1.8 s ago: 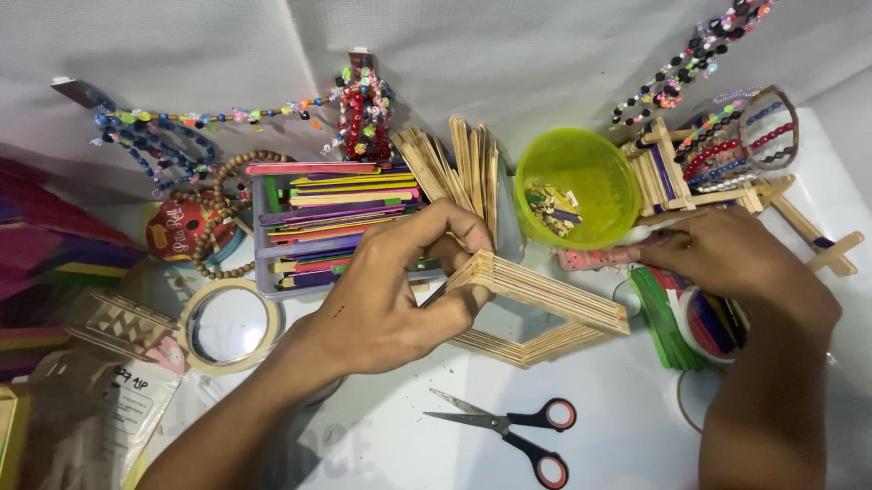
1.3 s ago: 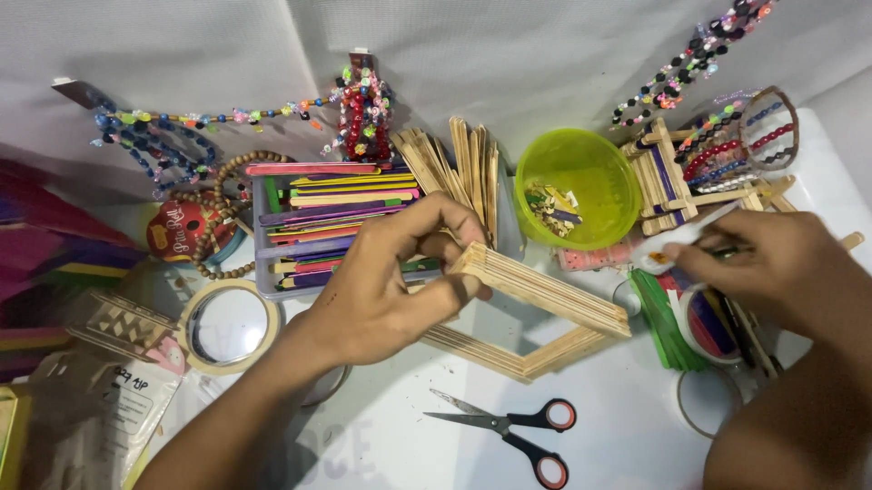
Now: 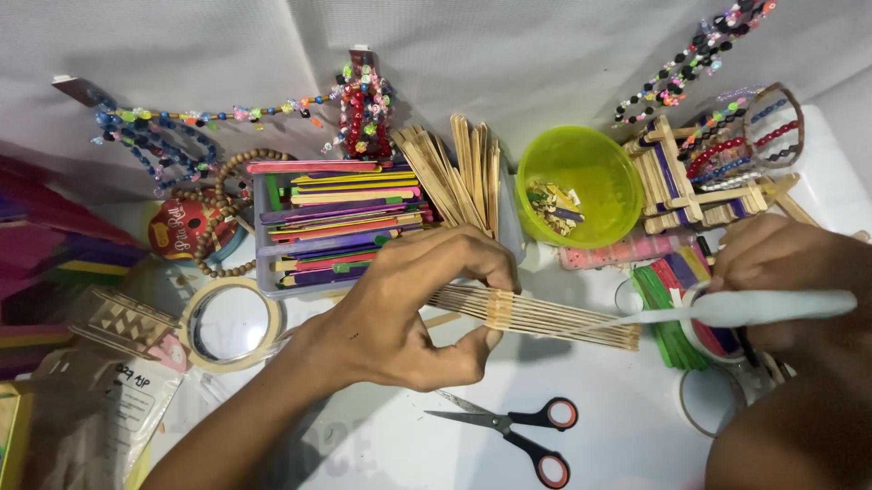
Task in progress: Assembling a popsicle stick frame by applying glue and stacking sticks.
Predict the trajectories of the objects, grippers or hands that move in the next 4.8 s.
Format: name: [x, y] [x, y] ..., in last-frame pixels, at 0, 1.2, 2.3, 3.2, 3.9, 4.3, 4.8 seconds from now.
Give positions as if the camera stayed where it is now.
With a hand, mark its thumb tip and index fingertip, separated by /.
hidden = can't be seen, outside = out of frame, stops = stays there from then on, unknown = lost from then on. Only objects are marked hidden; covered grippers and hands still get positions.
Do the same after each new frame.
white glue bottle with long nozzle: [756, 308] [760, 345] stops
right hand: [723, 313]/[751, 323] [747, 345]/[733, 328] [738, 338]/[726, 348] [738, 357]/[715, 321] [742, 356]/[711, 324] [731, 346]/[711, 325] [739, 355]/[715, 317]

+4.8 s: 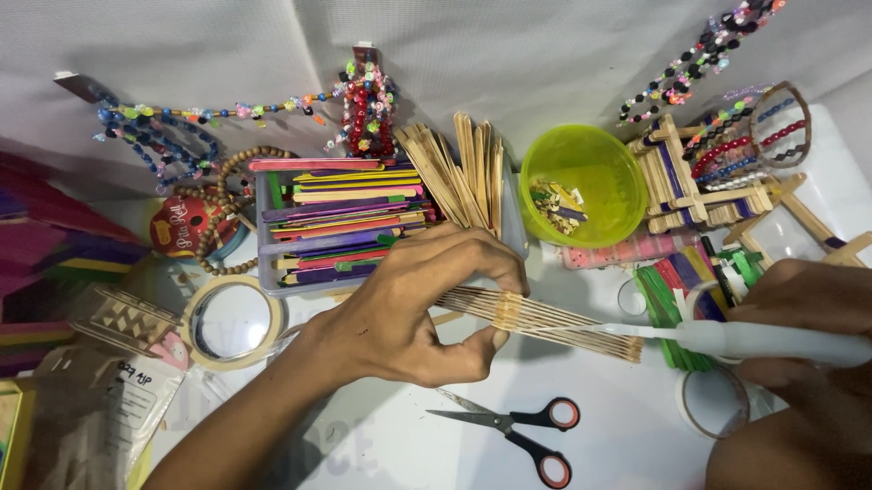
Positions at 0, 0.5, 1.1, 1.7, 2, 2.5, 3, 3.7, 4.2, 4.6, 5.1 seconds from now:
wooden popsicle stick frame: [531, 320] [533, 304] [521, 261] [542, 274] [520, 291] [513, 310] [514, 322] [520, 349] stops
white glue bottle with long nozzle: [763, 340] [793, 295] [735, 238] [713, 259] [662, 277] [618, 297] [709, 251] [759, 322] [772, 333] [771, 336] [769, 340]
left hand: [488, 329]/[510, 293] [486, 305]/[495, 268] [447, 239]/[445, 212] [454, 250]/[463, 240] [466, 296]/[487, 232] [518, 329]/[515, 292] [488, 327]/[509, 287] [481, 329]/[510, 297] [485, 326]/[511, 295] [499, 331]/[515, 298] [495, 333]/[515, 302]
right hand: [744, 355]/[720, 318] [788, 320]/[779, 298] [676, 262]/[690, 255] [625, 267]/[685, 271] [578, 299]/[640, 308] [536, 329]/[602, 331] [661, 274]/[670, 257] [683, 375]/[730, 375] [731, 365]/[741, 307] [734, 368]/[744, 313] [719, 355]/[744, 315]

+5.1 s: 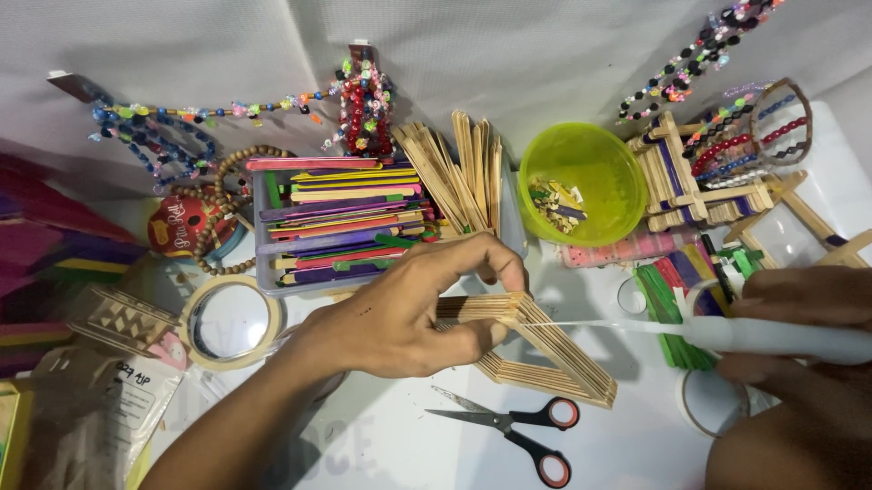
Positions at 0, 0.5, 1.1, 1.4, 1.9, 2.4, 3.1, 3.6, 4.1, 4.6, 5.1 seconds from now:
wooden popsicle stick frame: [518, 347] [517, 349] [517, 349] [517, 349] [517, 349] [510, 322] [493, 297] [509, 286] [516, 275] [565, 297] [524, 316]
white glue bottle with long nozzle: [770, 338] [768, 339] [768, 339] [769, 339] [770, 341] [823, 269] [655, 249] [640, 251] [660, 250] stops
left hand: [493, 331]/[514, 300] [493, 330]/[515, 302] [493, 333]/[512, 303] [493, 333]/[513, 302] [489, 335]/[512, 304] [469, 321]/[498, 283] [486, 308]/[502, 275] [485, 307]/[489, 265] [474, 287]/[464, 244] [493, 295]/[485, 248] [495, 258]/[505, 219]
right hand: [719, 352]/[745, 312] [733, 365]/[738, 308] [728, 370]/[737, 340] [721, 373]/[736, 360] [729, 366]/[739, 308] [769, 277]/[813, 247] [647, 258]/[661, 239] [625, 250]/[642, 222] [711, 257]/[718, 190] [647, 309]/[644, 255] [554, 433]/[562, 370]

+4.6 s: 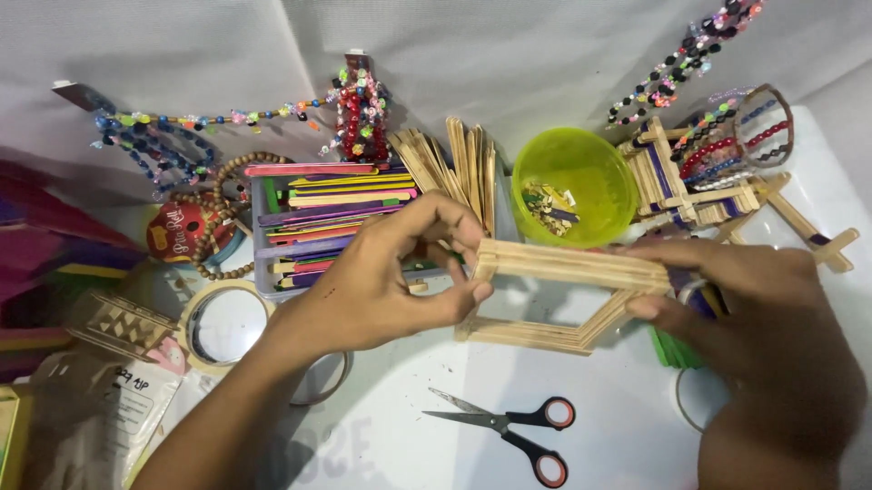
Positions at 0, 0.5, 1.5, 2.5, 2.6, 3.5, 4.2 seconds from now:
wooden popsicle stick frame: [556, 295] [516, 315] [518, 328] stops
left hand: [485, 294]/[478, 249] [488, 258]/[497, 220] [520, 314]/[553, 294] [520, 332]/[556, 318] [519, 337]/[519, 346] [525, 334]/[510, 360] [520, 326]/[519, 362]
right hand: [635, 306]/[632, 254] [547, 429]/[554, 367] [523, 407]/[540, 368] [536, 411]/[531, 378] [534, 411]/[517, 379] [542, 421]/[533, 388] [549, 421]/[541, 383]

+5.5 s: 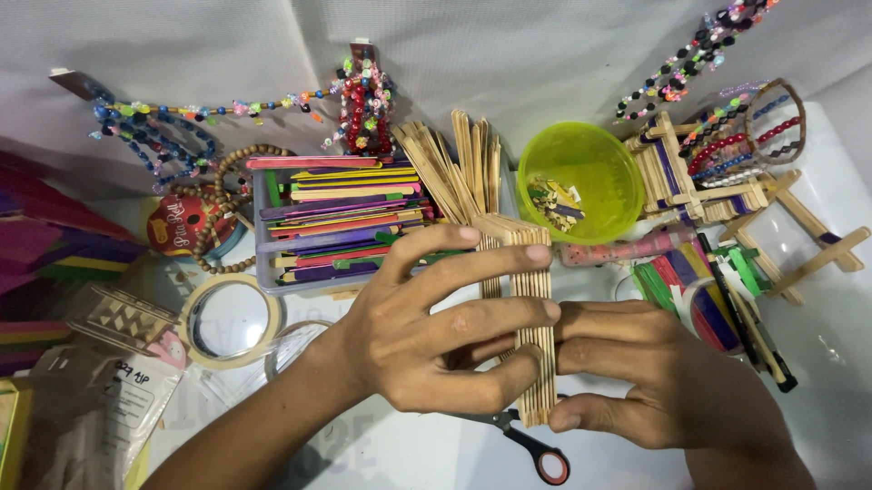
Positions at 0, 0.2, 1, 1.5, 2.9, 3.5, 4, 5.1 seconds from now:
wooden popsicle stick frame: [522, 321] [522, 322] [522, 322] [524, 329] [504, 289] [528, 269] [539, 277] [537, 284]
single plain popsicle stick: hidden hidden hidden hidden hidden [617, 254] [563, 259] [551, 250]
left hand: [538, 338]/[527, 345] [539, 338]/[523, 349] [542, 341]/[530, 340] [537, 346]/[539, 331] [466, 252]/[469, 245] [494, 247]/[495, 267] [512, 263]/[525, 259] [513, 263]/[525, 267]
right hand: [551, 426]/[538, 384] [552, 426]/[537, 384] [554, 427]/[538, 383] [552, 428]/[544, 389] [569, 347]/[546, 293] [663, 263]/[631, 251] [579, 269]/[591, 250] [556, 259]/[568, 233]

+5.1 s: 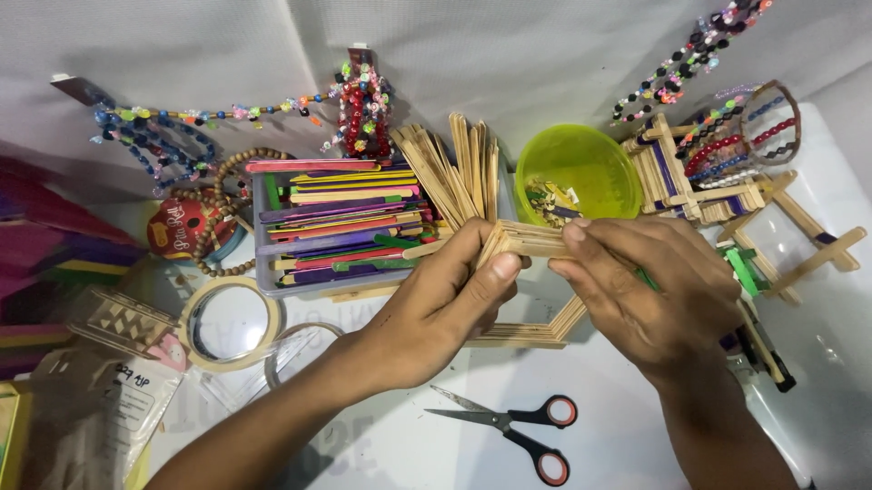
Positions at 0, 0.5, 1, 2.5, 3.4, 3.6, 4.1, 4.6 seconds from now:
wooden popsicle stick frame: [534, 283] [539, 283] [522, 290] [514, 346] [513, 344] [515, 336] [523, 335] [534, 319]
left hand: [510, 262]/[523, 266] [509, 257]/[532, 209] [446, 267]/[476, 231] [467, 301]/[476, 296] [471, 314]/[483, 307] [468, 315]/[476, 309] [464, 349]/[474, 340] [478, 348]/[481, 310]
right hand: [553, 258]/[564, 232] [552, 263]/[562, 239] [588, 321]/[608, 253] [593, 339]/[590, 320] [593, 334]/[591, 322] [590, 330]/[596, 297] [595, 347]/[597, 316] [605, 351]/[610, 322]

